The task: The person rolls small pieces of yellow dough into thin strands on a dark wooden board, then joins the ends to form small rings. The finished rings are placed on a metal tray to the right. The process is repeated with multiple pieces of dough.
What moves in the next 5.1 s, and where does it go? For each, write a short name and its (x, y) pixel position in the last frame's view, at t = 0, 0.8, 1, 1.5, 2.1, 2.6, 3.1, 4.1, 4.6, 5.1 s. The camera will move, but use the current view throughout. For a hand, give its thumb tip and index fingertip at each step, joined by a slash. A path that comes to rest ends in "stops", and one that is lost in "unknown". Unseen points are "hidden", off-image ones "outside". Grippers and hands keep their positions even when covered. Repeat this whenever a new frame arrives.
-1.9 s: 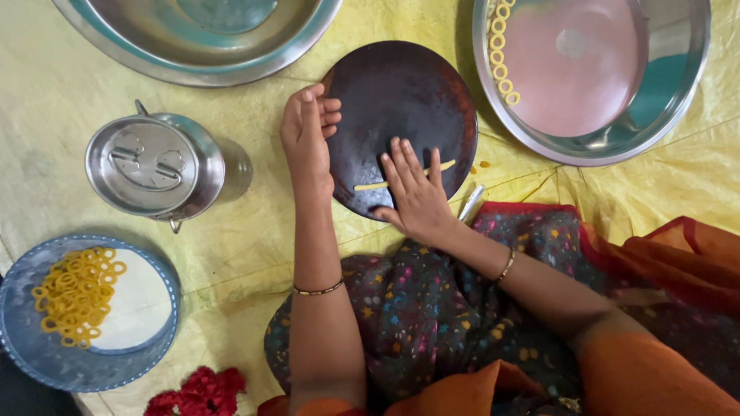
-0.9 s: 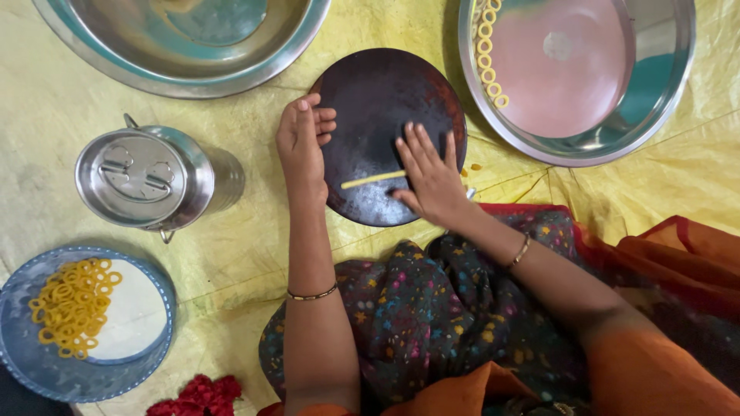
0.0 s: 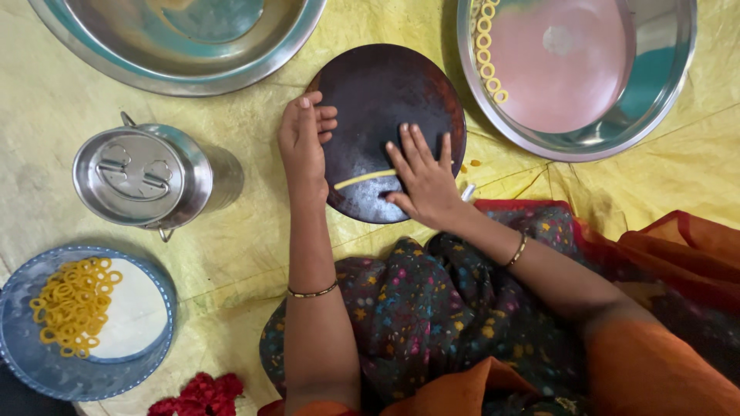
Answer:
yellow dough strand: (384, 173) (373, 139) (379, 164) (388, 136) (388, 165) (386, 116) (376, 153) (360, 153) (359, 119) (355, 145)
right hand: (384, 190)/(391, 138) (365, 126)/(375, 70) (372, 183)/(378, 128) (386, 102)/(401, 51) (383, 171)/(390, 118) (371, 75)/(389, 18) (372, 178)/(376, 124) (356, 187)/(365, 130) (344, 90)/(362, 35) (336, 160)/(342, 96)

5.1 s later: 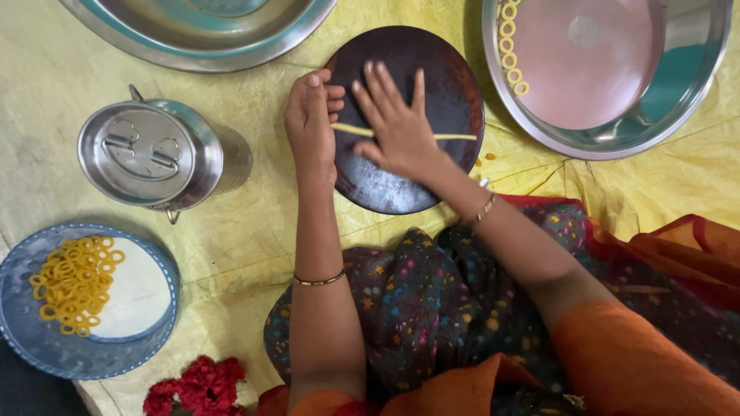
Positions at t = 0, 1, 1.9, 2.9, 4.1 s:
yellow dough strand: (368, 133) (359, 106) (365, 96) (386, 123) (385, 138)
left hand: (313, 79)/(331, 75) (276, 77)/(297, 69) (286, 77)/(307, 70) (314, 78)/(334, 76) (313, 77)/(335, 76)
right hand: (348, 147)/(357, 82) (341, 82)/(357, 22) (348, 58)/outside (393, 81)/(416, 29) (389, 107)/(404, 52)

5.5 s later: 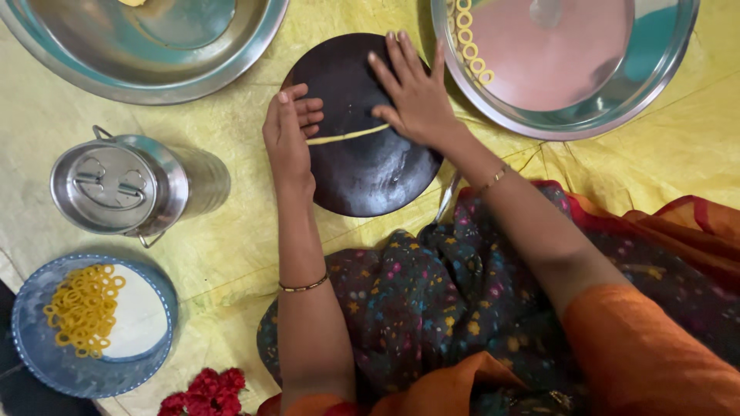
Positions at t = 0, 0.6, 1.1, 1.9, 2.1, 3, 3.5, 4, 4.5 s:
yellow dough strand: (363, 133) (367, 108) (361, 115) (359, 114) (355, 123) (359, 120) (365, 122) (367, 123) (373, 125)
left hand: (282, 94)/(306, 90) (273, 96)/(300, 85) (276, 98)/(299, 86) (271, 97)/(296, 84) (271, 97)/(296, 83) (272, 96)/(297, 82) (271, 96)/(296, 83) (314, 99)/(309, 86) (359, 114)/(346, 99)
right hand: (369, 109)/(372, 53) (402, 40)/outside (377, 107)/(384, 50) (359, 87)/(362, 34) (362, 132)/(364, 77) (366, 101)/(370, 47) (449, 107)/(468, 59) (440, 120)/(441, 104) (431, 120)/(440, 92)

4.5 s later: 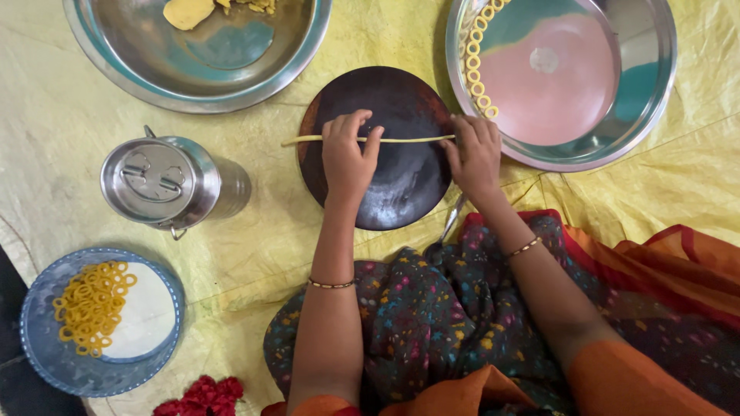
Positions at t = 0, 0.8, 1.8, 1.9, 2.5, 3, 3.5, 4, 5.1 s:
yellow dough strand: (391, 141) (373, 144) (386, 141) (385, 141) (393, 140) (419, 138) (371, 133) (358, 137) (350, 136)
left hand: (379, 129)/(369, 114) (358, 118)/(353, 109) (348, 117)/(345, 108) (349, 117)/(346, 107) (354, 120)/(352, 111) (407, 140)/(403, 124) (419, 139)/(413, 138) (408, 133)/(407, 131) (403, 140)/(406, 145)
right hand: (443, 142)/(454, 116) (386, 144)/(398, 96) (434, 120)/(455, 73) (416, 126)/(433, 78) (451, 136)/(450, 113) (455, 140)/(458, 133) (457, 134)/(458, 126) (424, 141)/(423, 125) (412, 142)/(411, 134)

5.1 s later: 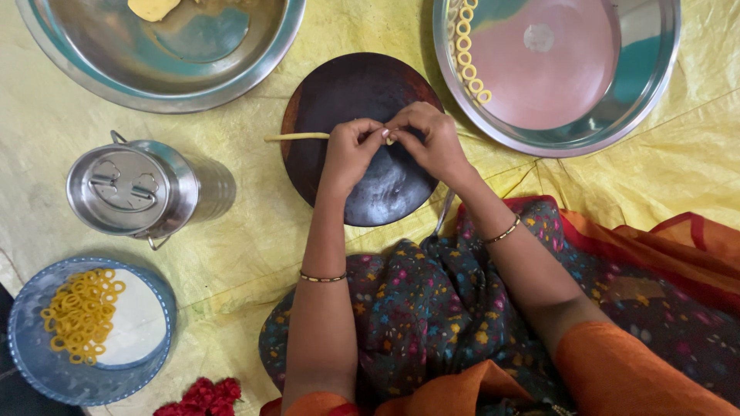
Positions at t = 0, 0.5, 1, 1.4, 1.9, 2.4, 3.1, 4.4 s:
small yellow dough ring: (390, 138) (406, 130) (408, 129) (404, 136) (404, 128) (401, 134) (390, 126) (396, 128)
left hand: (385, 132)/(388, 136) (391, 133)/(384, 116) (392, 130)/(379, 123) (404, 128)/(400, 121) (397, 126)/(400, 126) (394, 128)/(397, 132) (380, 121)/(386, 122) (384, 123)/(394, 128)
right hand: (394, 135)/(392, 126) (412, 125)/(413, 104) (415, 121)/(414, 102) (409, 124)/(406, 101) (409, 128)/(411, 93) (411, 127)/(410, 96) (404, 123)/(402, 105) (407, 120)/(403, 105)

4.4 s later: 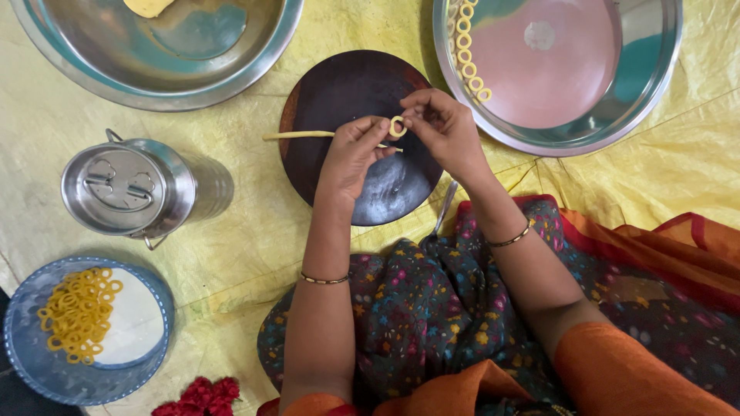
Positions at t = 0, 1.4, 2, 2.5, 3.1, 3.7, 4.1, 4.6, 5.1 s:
yellow dough strand: (330, 134) (330, 134) (330, 134) (330, 134) (330, 134) (330, 134) (321, 140) (333, 146) (340, 147)
small yellow dough ring: (398, 127) (401, 113) (447, 104) (503, 104) (496, 107) stops
left hand: (385, 122)/(395, 127) (380, 111)/(399, 112) (398, 123)/(399, 119) (396, 123)/(396, 119) (390, 121)/(391, 118) (335, 123)/(327, 109) (291, 154)/(276, 127) (308, 162)/(298, 143) (310, 156)/(301, 148)
right hand: (409, 119)/(404, 104) (405, 126)/(410, 110) (457, 105)/(455, 99) (509, 100)/(508, 99) (507, 106)/(504, 97) (415, 142)/(418, 125) (390, 152)/(391, 147) (408, 128)/(409, 123) (414, 118)/(416, 110)

